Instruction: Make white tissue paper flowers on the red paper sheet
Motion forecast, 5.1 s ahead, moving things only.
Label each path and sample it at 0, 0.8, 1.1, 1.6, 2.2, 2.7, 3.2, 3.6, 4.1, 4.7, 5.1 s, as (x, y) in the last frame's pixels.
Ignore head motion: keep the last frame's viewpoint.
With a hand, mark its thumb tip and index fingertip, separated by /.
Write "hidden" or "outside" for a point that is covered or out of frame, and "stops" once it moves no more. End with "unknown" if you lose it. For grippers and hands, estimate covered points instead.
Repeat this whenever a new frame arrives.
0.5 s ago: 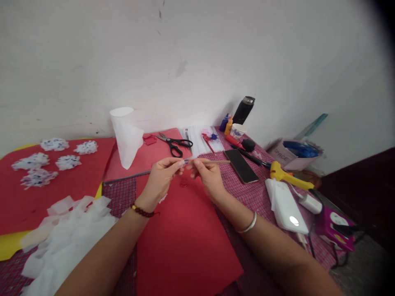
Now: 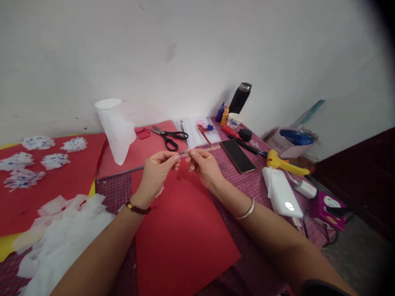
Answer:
thin wooden stick: (199, 151) (190, 155) (185, 156) (203, 151) (202, 152) (203, 151) (200, 157) (199, 158) (198, 161) (196, 161) (195, 160)
small white tissue square: (179, 156) (180, 171) stops
small white tissue square: hidden hidden hidden hidden hidden hidden hidden (129, 207) (163, 163) (165, 164) (166, 164)
left hand: (179, 157)/(179, 157) (165, 166)/(165, 169) (164, 167)/(164, 170) (153, 162)/(155, 163) (127, 212)/(131, 195) (129, 192)/(118, 194) (155, 172)/(151, 174) (125, 207)/(124, 208) (167, 162)/(162, 165) (169, 162)/(165, 165) (160, 154)/(164, 161)
right hand: (190, 151)/(189, 154) (182, 162)/(183, 166) (179, 164)/(180, 168) (195, 150)/(195, 157) (193, 151)/(194, 158) (194, 149)/(194, 156) (188, 158)/(184, 161) (187, 158)/(185, 161) (185, 160)/(180, 161) stops

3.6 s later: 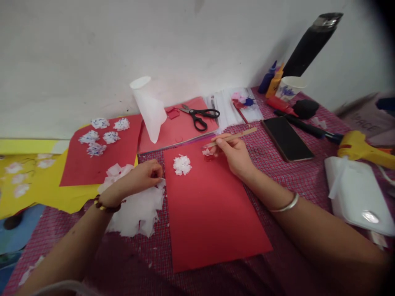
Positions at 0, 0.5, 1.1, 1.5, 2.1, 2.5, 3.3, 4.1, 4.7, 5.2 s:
thin wooden stick: (231, 138) (230, 142) (227, 142) (226, 141) (228, 138) (229, 138) (236, 133) (238, 133) (230, 136) (226, 137)
small white tissue square: (162, 179) (190, 142) (192, 144) (193, 144) (195, 142) (207, 148) (218, 149) (220, 148) (212, 151) (209, 152)
left hand: (159, 178)/(158, 179) (194, 141)/(189, 144) (196, 142)/(192, 144) (187, 133)/(191, 141) (196, 141)/(194, 141) (202, 154)/(210, 154) (197, 150)/(201, 150) (209, 151)/(210, 153) (206, 151)/(206, 154) (208, 151)/(206, 153)
right hand: (216, 138)/(213, 142) (214, 140)/(208, 141) (212, 141)/(207, 141) (214, 139)/(209, 140) (213, 139)/(211, 137) (213, 136)/(210, 146) (226, 132)/(229, 140) (229, 132)/(230, 139) (221, 136)/(224, 142) (217, 138)/(220, 142)

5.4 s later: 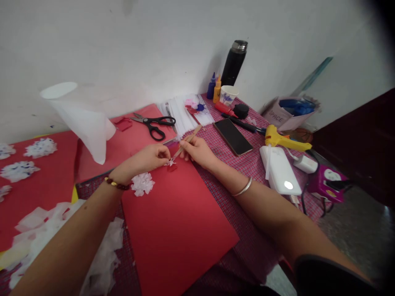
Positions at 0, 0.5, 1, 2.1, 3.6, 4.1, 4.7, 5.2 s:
thin wooden stick: (186, 142) (192, 140) (192, 140) (176, 156) (172, 148) (197, 140) (191, 144) (186, 146)
small white tissue square: hidden hidden (92, 229) (139, 168) (148, 167) (184, 157) (176, 161) (172, 162)
left hand: (169, 161)/(169, 162) (97, 193)/(87, 207) (104, 226)/(105, 230) (147, 169)/(141, 169) (143, 168)/(148, 164) (172, 163)/(178, 164) (168, 161)/(168, 164) (168, 160)/(167, 164)
right hand: (178, 142)/(182, 148) (183, 137)/(183, 144) (183, 139)/(183, 146) (162, 156)/(161, 159) (169, 146)/(166, 149) (191, 142)/(191, 144) (184, 150)/(182, 149) (181, 153)/(178, 153)

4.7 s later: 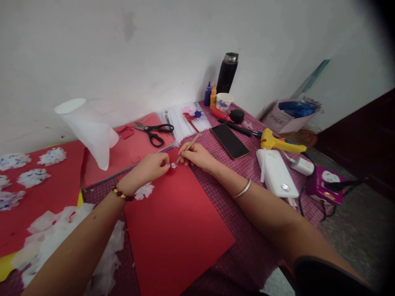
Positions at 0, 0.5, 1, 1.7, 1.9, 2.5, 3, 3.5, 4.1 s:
thin wooden stick: (188, 149) (183, 151) (195, 142) (193, 144) (194, 144) (193, 143) (181, 151) (179, 151) (181, 148)
small white tissue square: hidden hidden hidden hidden hidden (63, 200) (142, 160) stops
left hand: (167, 166)/(167, 168) (167, 165)/(166, 169) (76, 175)/(82, 170) (62, 205)/(61, 210) (62, 194)/(61, 198) (65, 197)/(58, 203) (142, 161)/(137, 158) (145, 161)/(142, 158) (136, 155)/(139, 155)
right hand: (182, 155)/(179, 155) (179, 157)/(176, 158) (186, 145)/(187, 148) (184, 146)/(187, 148) (184, 145)/(187, 148) (184, 145)/(187, 148) (167, 153)/(166, 155) (169, 152)/(168, 154) (171, 149)/(168, 149)

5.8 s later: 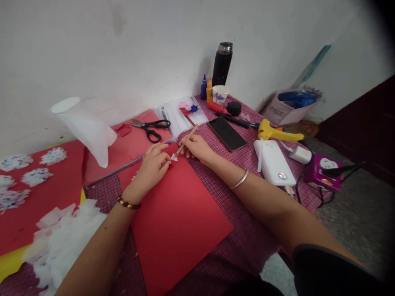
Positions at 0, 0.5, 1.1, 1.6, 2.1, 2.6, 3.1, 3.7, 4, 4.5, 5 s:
thin wooden stick: (186, 141) (182, 143) (189, 139) (184, 142) (186, 139) (177, 139) (171, 147) (173, 141) (173, 140) (173, 139) (174, 158)
small white tissue square: hidden hidden hidden (77, 203) (92, 178) (147, 187) (144, 164) (142, 155) (143, 155) (152, 157) (162, 164)
small white tissue square: hidden hidden hidden hidden (94, 182) (142, 220) stops
left hand: (168, 160)/(171, 163) (165, 160)/(165, 163) (137, 151)/(141, 145) (79, 196)/(85, 194) (94, 176)/(91, 179) (150, 178)/(145, 186) (143, 158)/(138, 172) (140, 155)/(141, 157) (145, 154)/(143, 155) (151, 160)/(153, 160) (149, 160)/(155, 161)
right hand: (181, 140)/(179, 146) (176, 145)/(176, 150) (183, 139)/(182, 143) (176, 141)/(178, 146) (177, 138)/(178, 144) (170, 138)/(167, 143) (161, 147)/(160, 153) (167, 140)/(163, 143) (164, 141)/(163, 143) (166, 137)/(162, 143) (167, 161)/(164, 169)

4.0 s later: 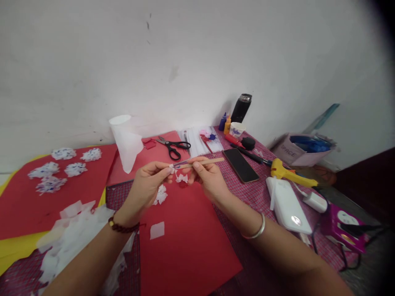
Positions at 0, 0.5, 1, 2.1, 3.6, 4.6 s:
thin wooden stick: (199, 163) (199, 162) (192, 178) (189, 179) (202, 166) (202, 163)
small white tissue square: (172, 169) (178, 172) (181, 181) (179, 180) hidden hidden
small white tissue square: (157, 230) (157, 230) (157, 230) (157, 230) (157, 230) (173, 176)
left hand: (174, 169)/(170, 169) (176, 175)/(177, 175) (169, 174)/(172, 176) (166, 178)/(173, 178) unknown
right hand: (193, 162)/(189, 163) (195, 159)/(189, 163) (186, 179)/(181, 186) (184, 180)/(181, 184) (199, 161)/(197, 166) (200, 160)/(194, 165)

